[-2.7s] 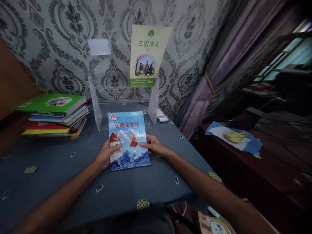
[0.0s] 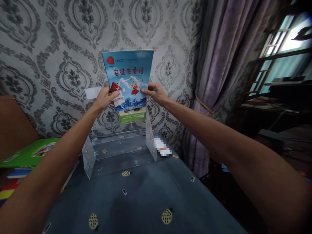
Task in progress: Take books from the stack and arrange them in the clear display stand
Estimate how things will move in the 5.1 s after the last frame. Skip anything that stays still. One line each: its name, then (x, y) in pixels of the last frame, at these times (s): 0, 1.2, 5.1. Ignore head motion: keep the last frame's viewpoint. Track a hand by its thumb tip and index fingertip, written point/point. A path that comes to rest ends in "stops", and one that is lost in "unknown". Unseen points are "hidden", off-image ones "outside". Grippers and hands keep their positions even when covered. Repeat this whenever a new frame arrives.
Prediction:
blue fairy tale book: (129, 81) (130, 88) (130, 98)
left hand: (120, 93)/(120, 91) (121, 99)/(121, 97) (67, 179)/(79, 168)
right hand: (141, 91)/(140, 90) (141, 97)/(142, 97) (105, 211)/(108, 225)

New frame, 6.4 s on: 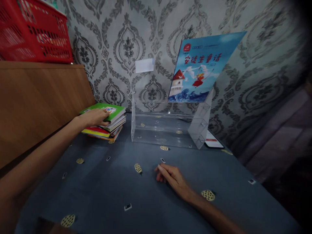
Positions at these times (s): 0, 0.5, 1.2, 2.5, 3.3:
green Journey to the West book: (105, 112) (103, 113) (102, 115) (103, 120) (100, 150)
left hand: (108, 123)/(107, 119) (106, 124)/(109, 123) (98, 125)/(105, 115) (100, 131)/(107, 119) (95, 168)/(106, 154)
right hand: (158, 165)/(154, 175) (159, 166)/(155, 176) (122, 142)/(124, 143) (158, 172)/(156, 176) (167, 164)/(167, 169)

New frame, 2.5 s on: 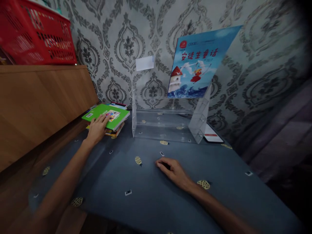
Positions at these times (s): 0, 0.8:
green Journey to the West book: (106, 116) (104, 144)
left hand: (103, 126)/(110, 116) (99, 159)/(109, 147)
right hand: (157, 163)/(155, 166) (165, 156)/(165, 160)

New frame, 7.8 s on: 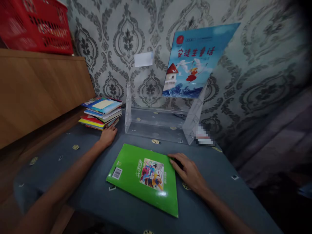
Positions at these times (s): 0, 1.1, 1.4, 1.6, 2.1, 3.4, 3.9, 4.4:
green Journey to the West book: (145, 175) (145, 175) (145, 177) (148, 178) (150, 178) (156, 181) (156, 183) (158, 188)
left hand: (115, 132)/(117, 133) (120, 142)/(121, 138) (133, 157)/(131, 146) (137, 161)/(137, 148) (132, 201)/(146, 173) (142, 162)/(146, 155) (141, 162)/(138, 149) (144, 166)/(142, 157)
right hand: (170, 161)/(166, 158) (172, 159)/(166, 156) (162, 168)/(158, 162) (145, 179)/(143, 163) (165, 171)/(164, 158) (162, 160)/(164, 148) (169, 174)/(169, 162) (171, 182)/(172, 168)

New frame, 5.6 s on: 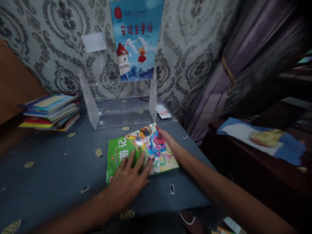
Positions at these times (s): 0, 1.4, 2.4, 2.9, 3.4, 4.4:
green Journey to the West book: (140, 153) (139, 158) (136, 163) (136, 163) (135, 163) (119, 166)
left hand: (143, 176)/(152, 161) (120, 145)/(124, 137) (118, 154)/(119, 143) (119, 154)/(119, 142) (117, 149)/(116, 137) (117, 136)/(120, 135)

